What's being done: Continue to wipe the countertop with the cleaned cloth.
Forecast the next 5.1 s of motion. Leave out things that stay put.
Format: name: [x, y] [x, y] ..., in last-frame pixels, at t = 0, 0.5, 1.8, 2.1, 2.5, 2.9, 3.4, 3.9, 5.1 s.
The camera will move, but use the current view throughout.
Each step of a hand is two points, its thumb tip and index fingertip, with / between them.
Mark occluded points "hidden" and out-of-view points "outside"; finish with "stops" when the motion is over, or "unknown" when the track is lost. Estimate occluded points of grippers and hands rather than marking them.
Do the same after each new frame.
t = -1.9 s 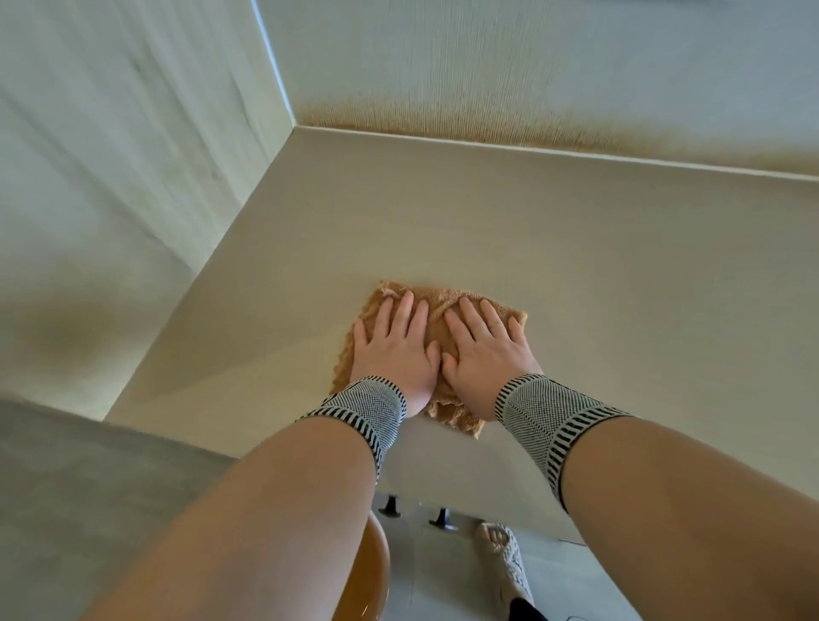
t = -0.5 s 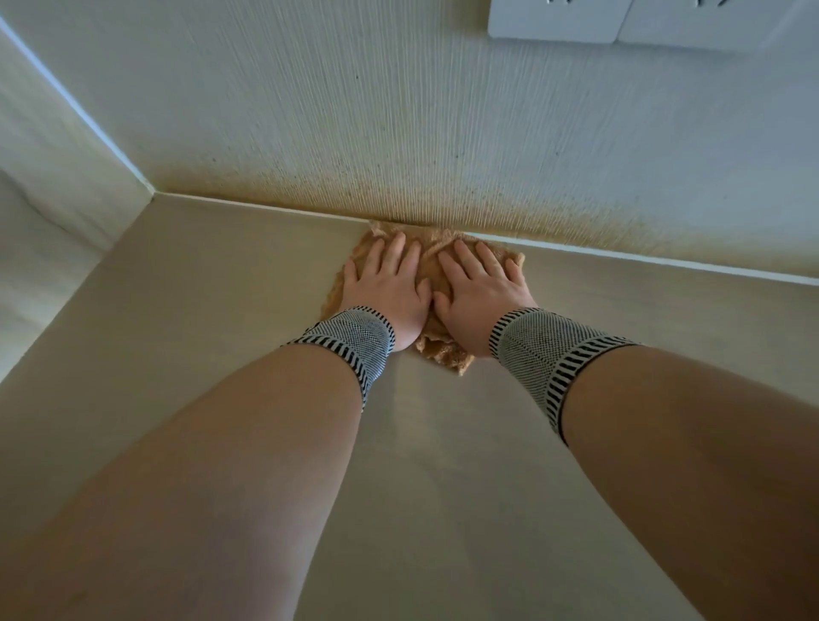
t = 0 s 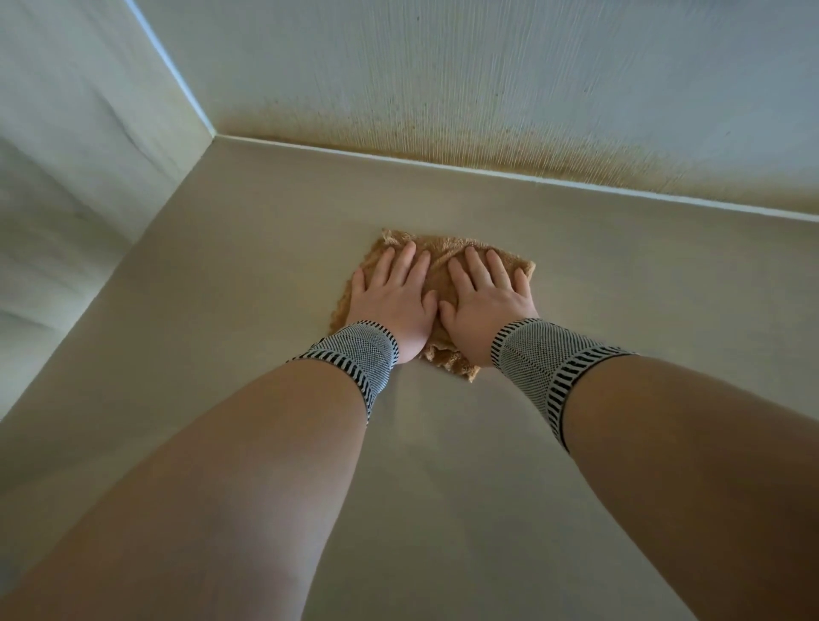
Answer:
orange-brown cloth: [434, 298] [339, 480] [501, 354] [506, 265] [502, 225] [593, 241] [609, 321] [581, 520] [738, 400]
left hand: [429, 285]/[422, 247] [334, 469]/[323, 410] [503, 336]/[487, 288] [508, 248]/[492, 213] [501, 208]/[484, 177] [594, 222]/[572, 189] [612, 305]/[590, 263] [582, 508]/[554, 439] [751, 381]/[717, 327]
right hand: [440, 293]/[454, 253] [344, 483]/[359, 414] [516, 343]/[520, 296] [519, 254]/[523, 218] [516, 210]/[516, 182] [613, 228]/[606, 198] [628, 313]/[627, 271] [602, 523]/[598, 445] [773, 391]/[764, 337]

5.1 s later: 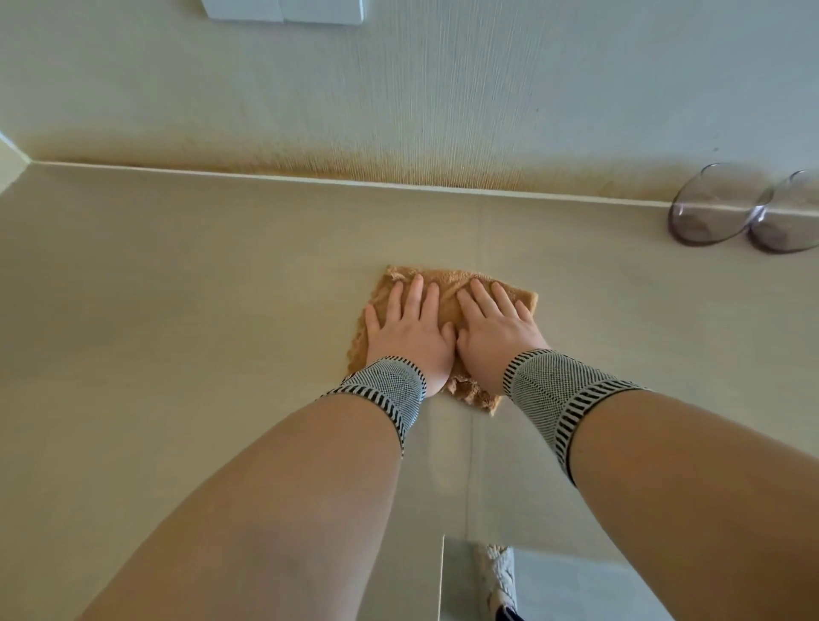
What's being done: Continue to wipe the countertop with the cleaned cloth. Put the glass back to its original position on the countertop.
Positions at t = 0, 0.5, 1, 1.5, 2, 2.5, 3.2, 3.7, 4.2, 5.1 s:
orange-brown cloth: [445, 334] [452, 241] [502, 246] [511, 298] [499, 412] [563, 450] [571, 278] [568, 251] [605, 325] [658, 383]
left hand: [446, 316]/[430, 279] [455, 216]/[439, 190] [513, 221]/[492, 194] [524, 279]/[504, 247] [517, 411]/[489, 362] [602, 450]/[571, 389] [601, 253]/[574, 222] [595, 229]/[569, 200] [638, 309]/[608, 271] [746, 238]/[663, 211]
right hand: [457, 321]/[462, 282] [465, 219]/[466, 195] [526, 225]/[522, 199] [535, 283]/[536, 249] [530, 417]/[527, 363] [614, 454]/[605, 392] [608, 253]/[600, 222] [607, 229]/[597, 205] [653, 311]/[641, 273] [769, 246]/outside

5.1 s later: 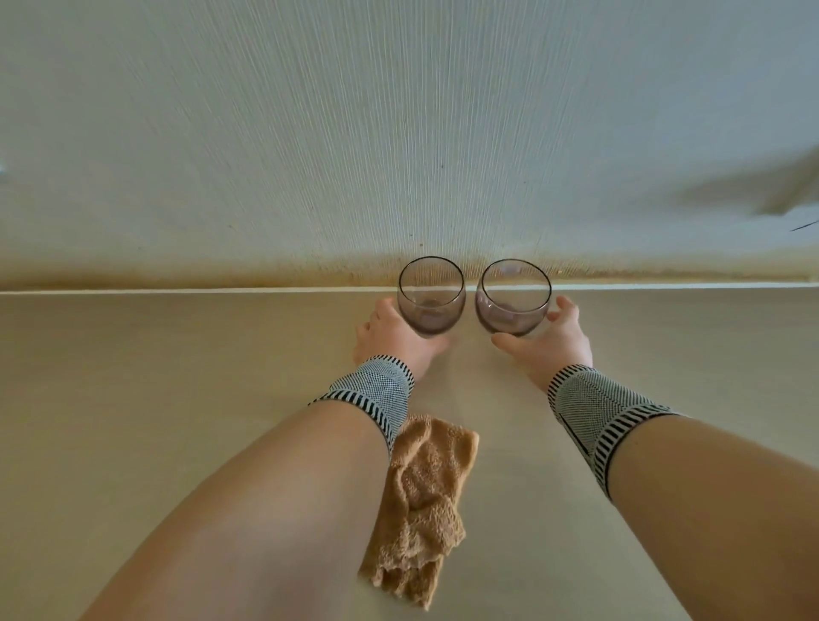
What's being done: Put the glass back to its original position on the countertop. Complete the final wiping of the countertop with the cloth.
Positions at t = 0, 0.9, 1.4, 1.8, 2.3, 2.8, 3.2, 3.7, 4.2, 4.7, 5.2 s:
orange-brown cloth: [412, 506] [412, 506] [412, 506] [412, 506] [412, 506] [412, 506] [391, 473] [334, 532] [340, 566] [352, 396] [391, 334]
purple-tinted stemless glass: [431, 296] [246, 327] [85, 326] [58, 299] stops
purple-tinted stemless glass: [513, 298] [312, 324] [133, 323] [121, 295] stops
left hand: [456, 334]/[395, 305] [259, 358]/[217, 341] [88, 356]/[52, 343] [49, 323]/[49, 318] [70, 330]/[41, 329] [181, 378]/[154, 355] [348, 456]/[360, 425] [299, 585]/[304, 509] outside/[305, 542] [334, 411]/[333, 363] [390, 333]/[378, 296]
right hand: [491, 336]/[557, 298] [295, 366]/[351, 320] [116, 361]/[182, 315] [104, 328]/[170, 290] [111, 334]/[189, 285] [211, 386]/[267, 331] [375, 470]/[383, 430] [306, 591]/[317, 513] outside/[334, 547] [344, 409]/[353, 362] [397, 332]/[398, 297]

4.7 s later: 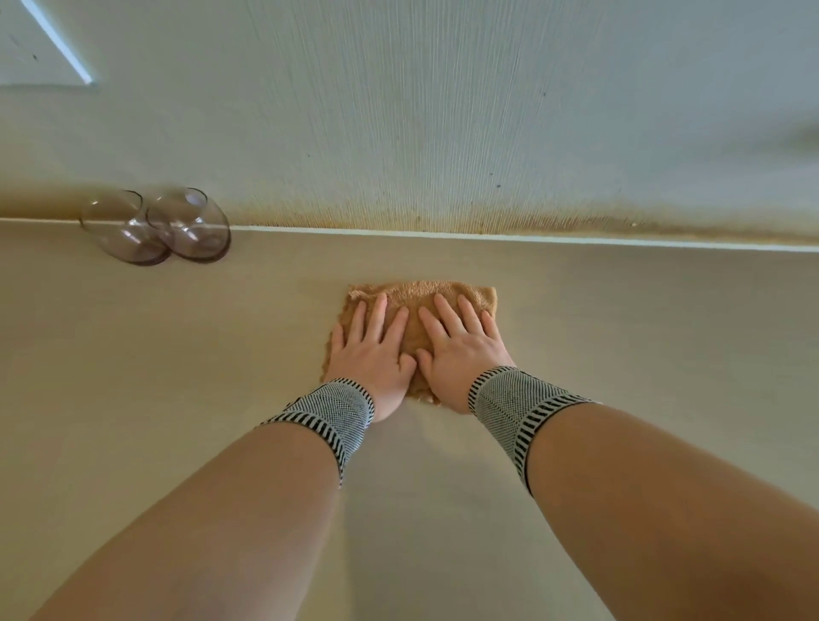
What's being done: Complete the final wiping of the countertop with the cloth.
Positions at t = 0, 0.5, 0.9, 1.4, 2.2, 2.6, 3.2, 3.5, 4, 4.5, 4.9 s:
orange-brown cloth: [412, 339] [462, 271] [552, 295] [566, 471] [665, 591] [699, 467] [761, 300] outside outside [818, 436] [711, 494]
left hand: [405, 345]/[402, 301] [455, 277]/[442, 242] [536, 305]/[529, 267] [549, 471]/[536, 410] [658, 586]/[632, 501] [680, 468]/[655, 405] [737, 306]/[707, 269] outside/[818, 258] outside [781, 438]/[754, 385] [685, 496]/[648, 431]
right hand: [416, 343]/[423, 301] [465, 276]/[464, 243] [551, 302]/[552, 266] [564, 470]/[566, 409] [665, 575]/[670, 498] [692, 461]/[691, 399] [754, 303]/[739, 264] outside outside [792, 433]/[786, 378] [698, 491]/[686, 425]

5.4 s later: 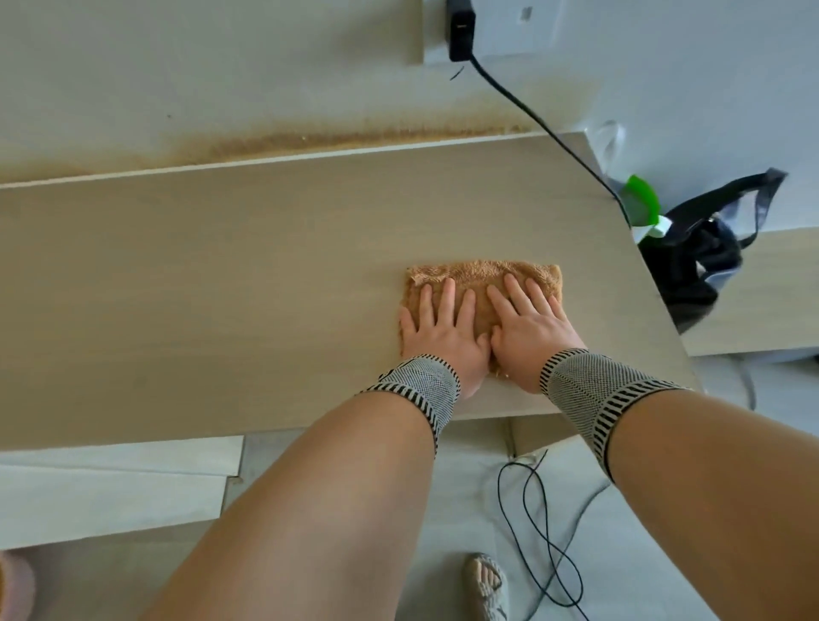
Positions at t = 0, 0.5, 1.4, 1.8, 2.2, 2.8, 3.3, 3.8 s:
orange-brown cloth: [482, 318] [569, 366] [198, 363] [51, 368] outside outside outside outside
left hand: [484, 326]/[467, 284] [560, 380]/[549, 331] [183, 376]/[181, 333] [32, 382]/[32, 343] outside outside outside outside
right hand: [492, 321]/[493, 279] [567, 383]/[580, 325] [190, 372]/[206, 323] [38, 378]/[60, 330] outside outside outside outside

